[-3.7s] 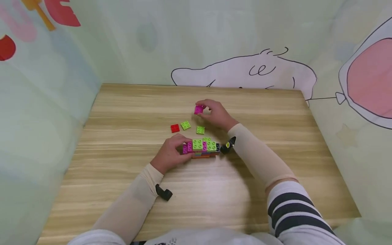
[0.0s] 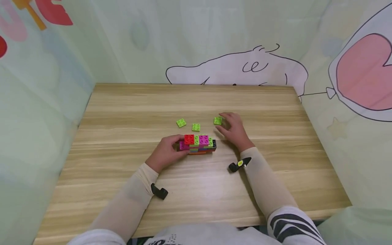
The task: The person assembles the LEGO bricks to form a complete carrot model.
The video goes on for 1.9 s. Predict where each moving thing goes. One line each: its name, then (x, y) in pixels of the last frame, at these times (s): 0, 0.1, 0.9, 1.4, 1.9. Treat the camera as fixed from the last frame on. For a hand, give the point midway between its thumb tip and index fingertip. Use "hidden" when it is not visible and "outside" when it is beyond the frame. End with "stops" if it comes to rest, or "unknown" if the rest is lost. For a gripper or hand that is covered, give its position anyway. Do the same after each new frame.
lime green square brick: (218, 120) (218, 121) (199, 138) stops
right hand: (209, 121) (210, 120) (190, 140) (190, 140) (197, 125)

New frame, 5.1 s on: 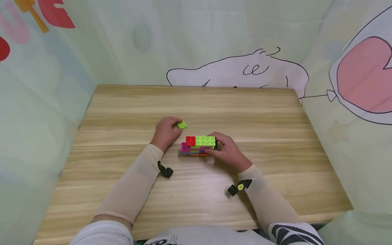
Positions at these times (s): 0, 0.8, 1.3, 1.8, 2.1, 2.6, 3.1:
multicolored LEGO assembly: (198, 146) (197, 147) (199, 147) (195, 147) (190, 147) (189, 147) (196, 148)
red square brick: (190, 141) (190, 141) (190, 141) (190, 142) (183, 142) (182, 141) (190, 143)
lime green square brick: (200, 141) (200, 141) (200, 141) (197, 142) (191, 142) (190, 142) (198, 143)
lime green square brick: (210, 141) (210, 141) (210, 141) (207, 142) (201, 142) (199, 142) (206, 144)
lime green square brick: (182, 125) (184, 141) (185, 141) (182, 142) (176, 141) (175, 140) (182, 142)
lime green square brick: hidden hidden hidden hidden (205, 137) (208, 140) (215, 138)
left hand: (176, 125) (178, 144) (179, 144) (180, 144) (174, 147) (173, 146) (180, 149)
right hand: (197, 145) (196, 146) (197, 146) (194, 147) (197, 134) (200, 140) (205, 139)

